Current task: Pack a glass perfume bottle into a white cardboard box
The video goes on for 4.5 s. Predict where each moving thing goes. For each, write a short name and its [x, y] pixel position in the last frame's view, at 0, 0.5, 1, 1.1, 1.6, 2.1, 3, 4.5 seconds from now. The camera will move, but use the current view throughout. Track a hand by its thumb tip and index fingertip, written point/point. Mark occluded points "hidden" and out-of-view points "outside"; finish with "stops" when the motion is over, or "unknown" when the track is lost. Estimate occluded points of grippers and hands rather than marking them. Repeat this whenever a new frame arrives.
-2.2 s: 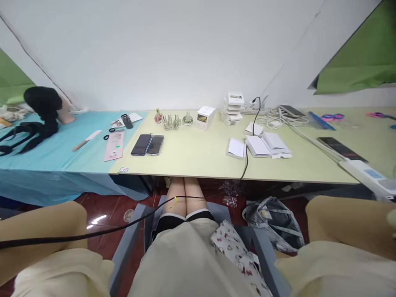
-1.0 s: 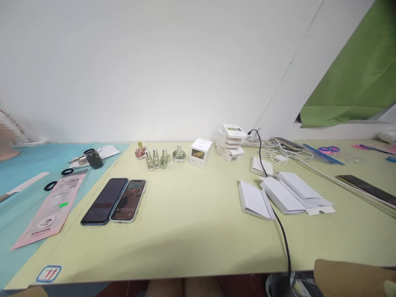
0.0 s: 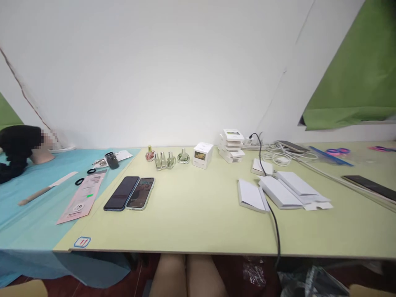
white perfume box with flower picture: [233, 134] [233, 134] [233, 134] [233, 134] [233, 134] [233, 134] [233, 134] [203, 160]

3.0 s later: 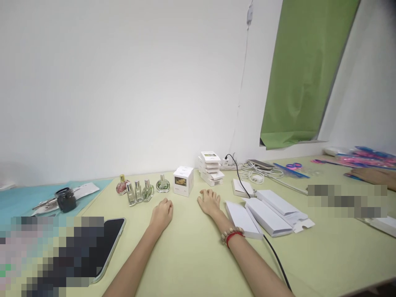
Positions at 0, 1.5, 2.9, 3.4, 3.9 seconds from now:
white perfume box with flower picture: [210, 157] [182, 189] [166, 211] [153, 211] [137, 214]
plain white cardboard insert: [243, 219] [243, 219] [196, 199] [188, 195] [163, 212]
left hand: [170, 207]/[171, 210] [186, 212]/[166, 189] [165, 220]/[169, 209] [172, 210]/[168, 205] [155, 201]/[160, 200]
right hand: [201, 198]/[203, 195] [196, 186]/[187, 178] [196, 206]/[204, 198] [190, 198]/[192, 201] [177, 205]/[175, 193]

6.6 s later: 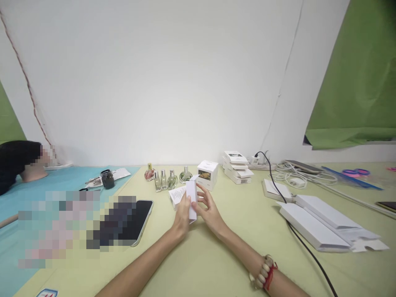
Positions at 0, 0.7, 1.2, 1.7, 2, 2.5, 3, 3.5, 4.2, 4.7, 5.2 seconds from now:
plain white cardboard insert: [192, 200] [196, 203] [192, 201] [197, 197] [200, 198] [201, 194] [201, 199] [199, 196] [202, 200] stops
right hand: [194, 202]/[198, 185] [201, 199]/[195, 186] [193, 206]/[200, 184] [202, 196]/[206, 182] [202, 196]/[213, 177] [209, 191]/[214, 180] [213, 190]/[209, 182] [210, 190]/[210, 185] [208, 190]/[208, 187] [210, 190]/[217, 182] [208, 190]/[207, 182]

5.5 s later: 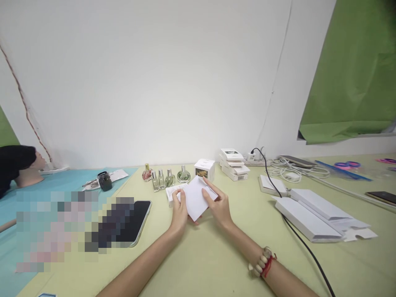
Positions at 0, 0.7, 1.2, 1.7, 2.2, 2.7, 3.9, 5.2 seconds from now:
white perfume box with flower picture: [171, 192] [171, 192] [171, 192] [171, 192] [171, 192] [183, 195] [200, 209] [202, 217]
plain white cardboard insert: [198, 197] [196, 196] [192, 194] [192, 193] [200, 200] [214, 189] [219, 180] [220, 182]
left hand: [183, 191]/[184, 192] [181, 189]/[185, 191] [174, 186]/[179, 189] [177, 187]/[184, 191] [188, 193]/[191, 193] [185, 205]/[178, 189] [201, 212]/[190, 192] [203, 207]/[189, 191]
right hand: [203, 191]/[203, 179] [207, 186]/[202, 188] [202, 189]/[199, 192] [208, 185]/[202, 180] [198, 198]/[205, 176] [219, 181]/[223, 175] [218, 181]/[232, 168] [223, 179]/[220, 173]

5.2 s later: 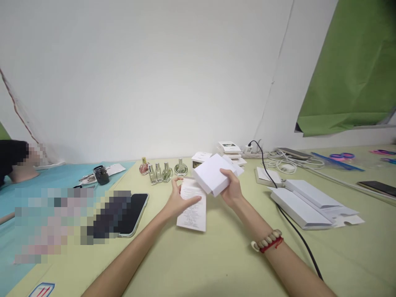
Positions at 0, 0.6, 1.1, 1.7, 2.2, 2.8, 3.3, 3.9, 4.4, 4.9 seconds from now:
white perfume box with flower picture: [192, 206] [177, 207] [181, 207] [189, 215] [191, 218] [192, 217] [191, 202] [192, 196] [195, 194] [191, 191]
plain white cardboard insert: [216, 174] [214, 199] [218, 174] [208, 177] [211, 179] [212, 179] [204, 173] [198, 178] hidden hidden
left hand: [199, 198]/[185, 182] [185, 189]/[181, 183] [188, 189]/[180, 182] [198, 198]/[186, 184] [201, 201]/[193, 188] [199, 197]/[199, 188] [194, 194]/[184, 177] [193, 195]/[183, 177] [192, 192]/[186, 183] [186, 189]/[184, 184]
right hand: [220, 171]/[216, 165] [217, 192]/[199, 185] [222, 171]/[219, 164] [211, 176]/[215, 158] [216, 173]/[212, 159] [214, 174]/[210, 161] [211, 171]/[218, 156] [209, 175]/[207, 176] [206, 179]/[203, 176] [197, 188]/[195, 184]

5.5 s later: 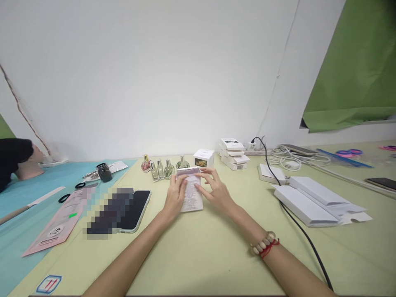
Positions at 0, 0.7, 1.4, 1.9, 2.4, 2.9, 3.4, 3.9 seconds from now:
white perfume box with flower picture: [191, 191] [192, 198] [183, 190] [196, 181] [197, 202] [194, 202] [194, 204] [196, 207]
left hand: [185, 181]/[187, 177] [185, 182]/[184, 186] [174, 175]/[177, 180] [178, 172]/[189, 181] [193, 184]/[184, 175] [190, 183]/[180, 179] [190, 184]/[188, 180] [192, 184]/[190, 182]
right hand: [199, 185]/[196, 176] [196, 185]/[196, 182] [188, 202]/[189, 174] [205, 178]/[209, 174] [203, 176]/[202, 175] [199, 180]/[203, 176] [196, 185]/[197, 181] [201, 177]/[197, 178]

